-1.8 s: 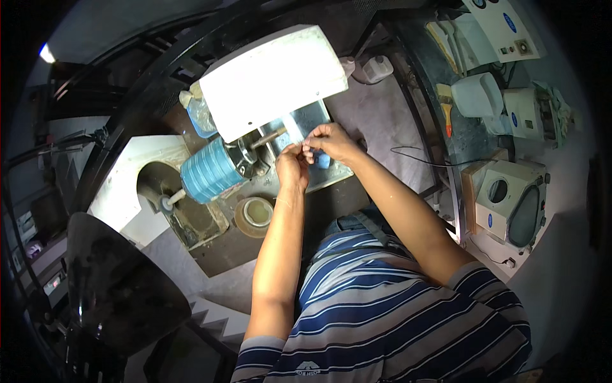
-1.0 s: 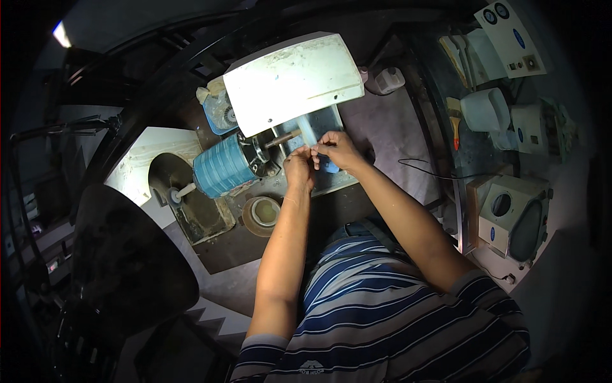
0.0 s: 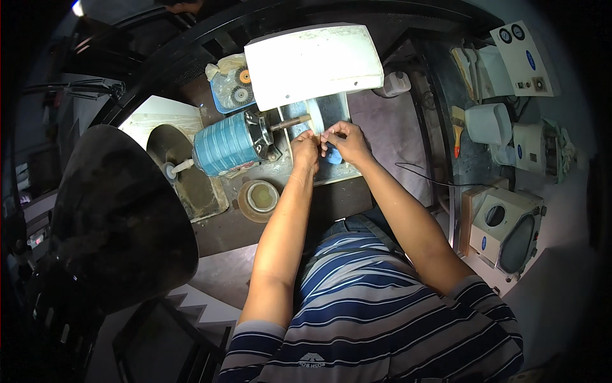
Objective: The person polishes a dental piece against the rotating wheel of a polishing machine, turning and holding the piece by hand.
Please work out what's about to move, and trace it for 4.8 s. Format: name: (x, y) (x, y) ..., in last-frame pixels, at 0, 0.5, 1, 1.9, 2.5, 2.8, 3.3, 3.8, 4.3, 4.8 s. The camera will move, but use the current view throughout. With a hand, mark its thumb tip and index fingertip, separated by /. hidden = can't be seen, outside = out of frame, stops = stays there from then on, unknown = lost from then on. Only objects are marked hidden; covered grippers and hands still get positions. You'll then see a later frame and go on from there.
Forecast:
small pink and white denture: (319, 136) (320, 136) (319, 135) (318, 137) (319, 137) (319, 137) (317, 137) (316, 149) (309, 183) (282, 220)
left hand: (318, 133)/(323, 133) (317, 133)/(317, 131) (313, 132)/(318, 135) (312, 133)/(315, 135) (314, 134)/(318, 134) (314, 134)/(318, 133) (312, 135)/(315, 134) (306, 145)/(312, 145) (297, 182)/(303, 177) (271, 215)/(275, 209)
right hand: (325, 135)/(327, 136) (326, 133)/(328, 136) (321, 133)/(323, 136) (319, 134)/(319, 135) (320, 133)/(323, 135) (320, 133)/(325, 136) (318, 134)/(322, 136) (316, 147)/(319, 149) (320, 184)/(325, 181) (293, 220)/(294, 217)

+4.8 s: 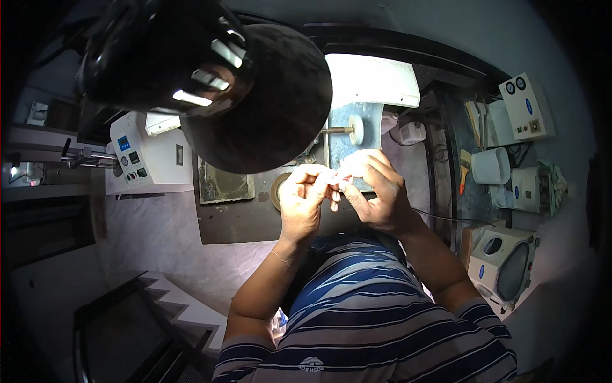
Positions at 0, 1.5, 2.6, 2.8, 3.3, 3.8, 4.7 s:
small pink and white denture: (337, 181) (340, 179) (354, 154) stops
left hand: (326, 177)/(330, 174) (328, 172)/(334, 174) (349, 152)/(354, 152) (345, 153)/(349, 154) (346, 159)/(346, 157) (346, 149)/(347, 154) (347, 153)/(346, 154)
right hand: (347, 181)/(351, 176) (350, 181)/(355, 177) (356, 152)/(355, 156) (352, 154)/(352, 158) (357, 162)/(358, 153) (354, 154)/(351, 156) (352, 158)/(349, 158)

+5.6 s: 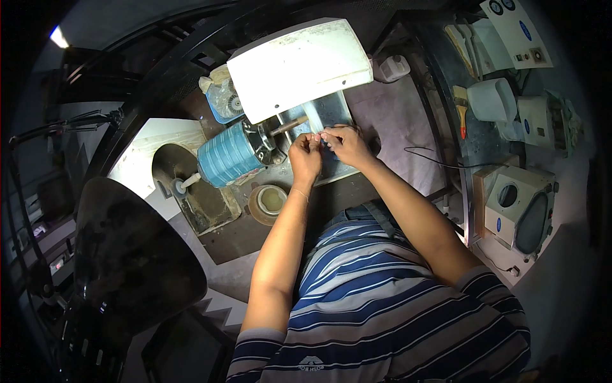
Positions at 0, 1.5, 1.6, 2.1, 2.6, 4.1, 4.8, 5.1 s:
small pink and white denture: (319, 137) (321, 137) (320, 137) (320, 136) (321, 136) (321, 135) (320, 136) (313, 157)
left hand: (316, 135)/(319, 140) (317, 135)/(319, 141) (317, 135)/(319, 140) (316, 135)/(318, 139) (317, 135)/(318, 139) (317, 135)/(317, 138) (316, 135)/(317, 137) (305, 161)/(304, 159)
right hand: (325, 135)/(324, 132) (324, 134)/(327, 137) (324, 134)/(326, 137) (323, 135)/(325, 138) (324, 134)/(326, 137) (325, 134)/(325, 135) (323, 134)/(325, 135) (355, 161)/(345, 158)

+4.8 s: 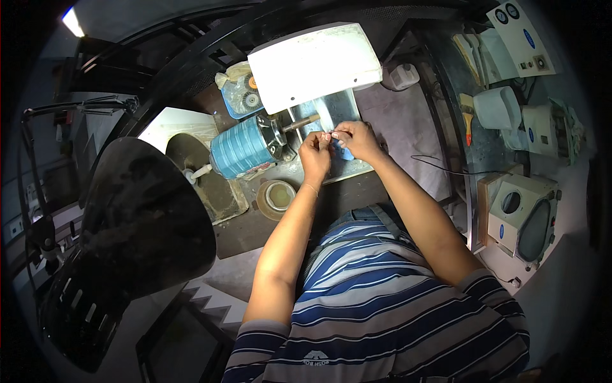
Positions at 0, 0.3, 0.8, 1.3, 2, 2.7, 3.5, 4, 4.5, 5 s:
small pink and white denture: (330, 136) (323, 154) (322, 178) (323, 175) (329, 150) (331, 139) stops
left hand: (327, 135)/(327, 137) (315, 158)/(315, 156) (312, 180)/(309, 174) (316, 177)/(312, 169) (327, 152)/(326, 148) (325, 136)/(329, 138) (324, 135)/(326, 136) stops
right hand: (333, 134)/(335, 136) (363, 159)/(353, 157) (371, 151)/(373, 142) (332, 190)/(332, 165) (341, 149)/(338, 145) (334, 137)/(334, 142) (332, 136)/(330, 137) stops

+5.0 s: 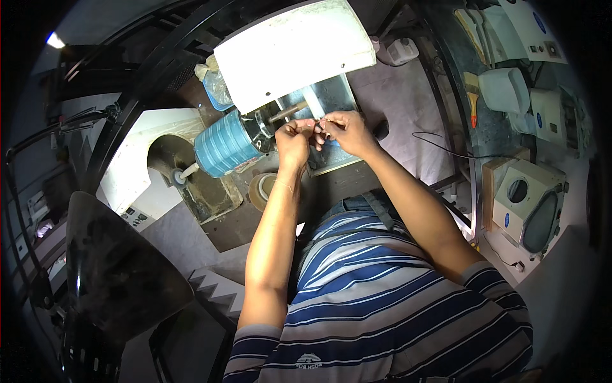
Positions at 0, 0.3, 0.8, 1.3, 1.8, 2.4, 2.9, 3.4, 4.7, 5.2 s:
small pink and white denture: (318, 124) (314, 128) (315, 152) (316, 132) (319, 124) (319, 123) (319, 123) (318, 123) (318, 123) (310, 152)
left hand: (312, 120)/(317, 124) (309, 130)/(312, 127) (313, 160)/(311, 152) (314, 134)/(316, 130) (315, 123)/(317, 121) (315, 121)/(317, 120) (314, 121)/(316, 120) (314, 121)/(316, 120) (314, 121)/(316, 120) (307, 158)/(305, 150)
right hand: (322, 123)/(321, 126) (325, 127)/(322, 125) (331, 147)/(325, 136) (328, 132)/(328, 124) (328, 119)/(329, 119) (327, 118)/(330, 120) (326, 120)/(328, 122) (327, 119)/(330, 120) (327, 120)/(330, 119) (326, 144)/(324, 136)

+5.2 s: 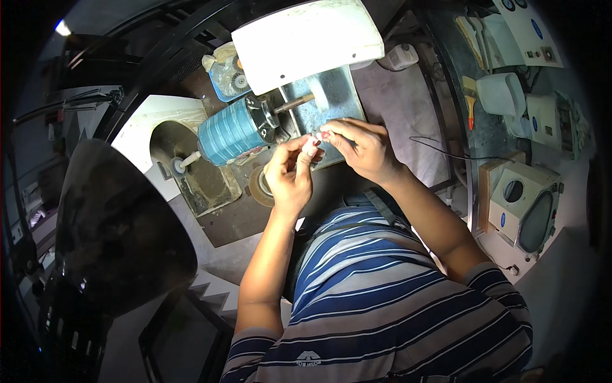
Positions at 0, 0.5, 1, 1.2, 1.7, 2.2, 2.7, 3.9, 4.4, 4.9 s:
small pink and white denture: (316, 141) (310, 156) (298, 182) (294, 196) (277, 202) (266, 210) (280, 203) (321, 112) stops
left hand: (312, 147)/(310, 140) (304, 165)/(300, 154) (290, 194)/(281, 181) (285, 208)/(275, 195) (267, 214)/(260, 203) (263, 209)/(256, 199) (276, 207)/(270, 197) (318, 109)/(318, 111) stops
right hand: (332, 134)/(330, 126) (326, 151)/(322, 142) (313, 176)/(311, 166) (306, 192)/(306, 180) (297, 204)/(293, 188) (281, 213)/(275, 206) (298, 202)/(294, 193) (328, 109)/(328, 109) stops

